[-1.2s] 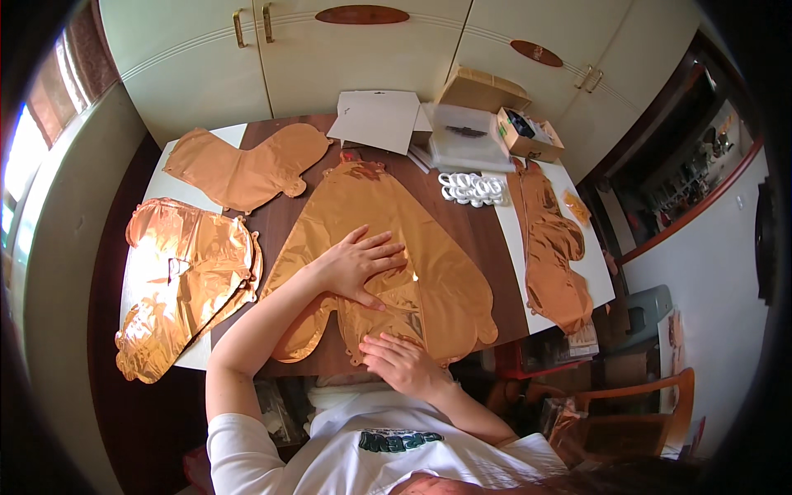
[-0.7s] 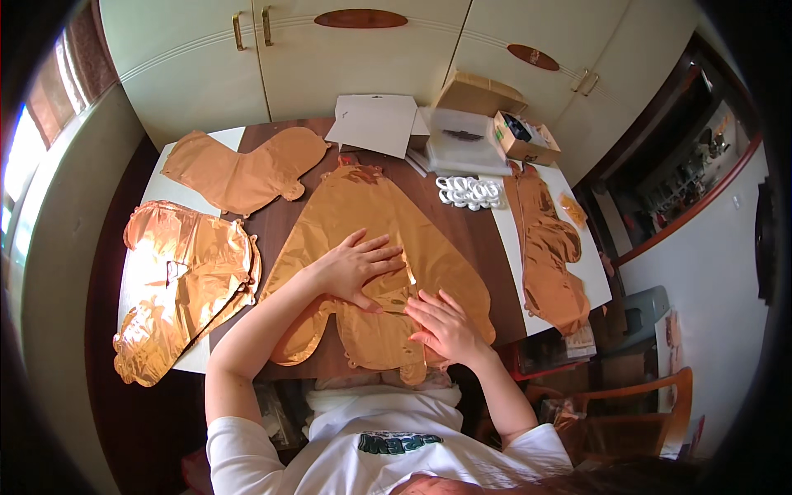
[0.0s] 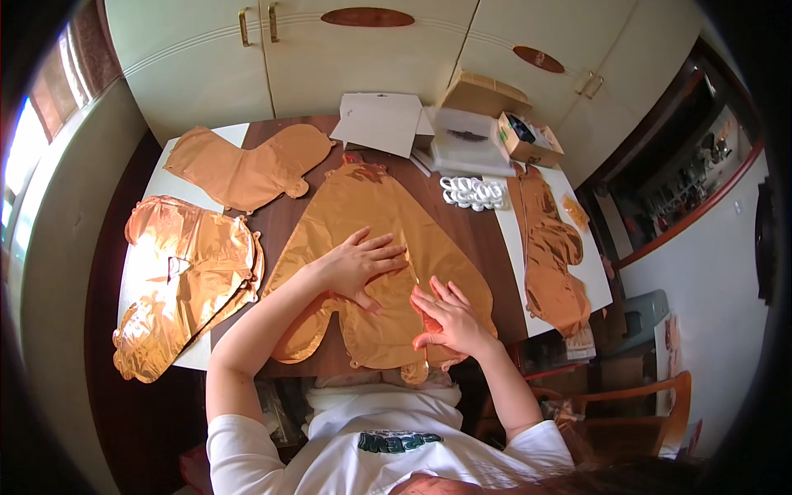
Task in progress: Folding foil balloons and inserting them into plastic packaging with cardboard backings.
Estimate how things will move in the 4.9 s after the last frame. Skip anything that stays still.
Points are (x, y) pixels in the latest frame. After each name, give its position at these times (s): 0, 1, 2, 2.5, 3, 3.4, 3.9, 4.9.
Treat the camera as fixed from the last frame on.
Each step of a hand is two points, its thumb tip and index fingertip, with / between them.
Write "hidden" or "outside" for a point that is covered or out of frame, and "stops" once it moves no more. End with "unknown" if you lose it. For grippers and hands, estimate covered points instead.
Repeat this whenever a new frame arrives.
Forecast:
right hand: (414, 347)/(414, 295) (411, 317)/(412, 284) (412, 323)/(412, 303) (421, 343)/(432, 289) (452, 339)/(471, 313) (383, 351)/(387, 331) (375, 364)/(371, 357) (415, 367)/(412, 286)

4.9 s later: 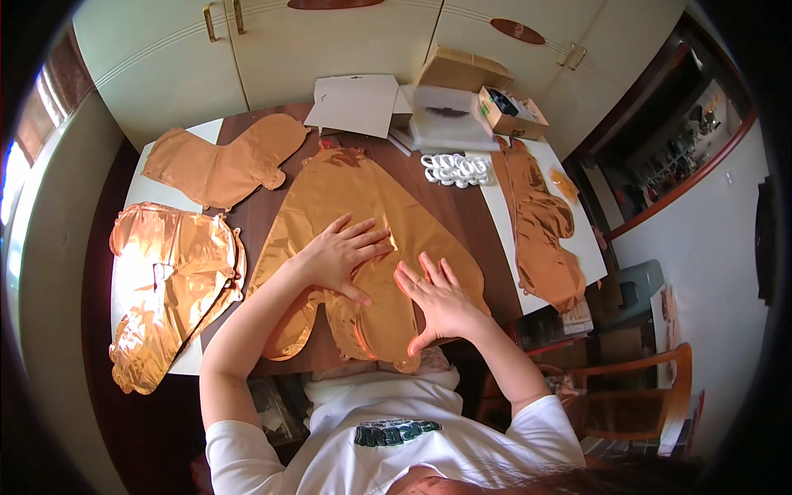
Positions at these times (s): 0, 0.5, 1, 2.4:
right hand: (410, 354)/(399, 271) (403, 316)/(403, 266) (399, 285)/(394, 243) (392, 291)/(387, 238)

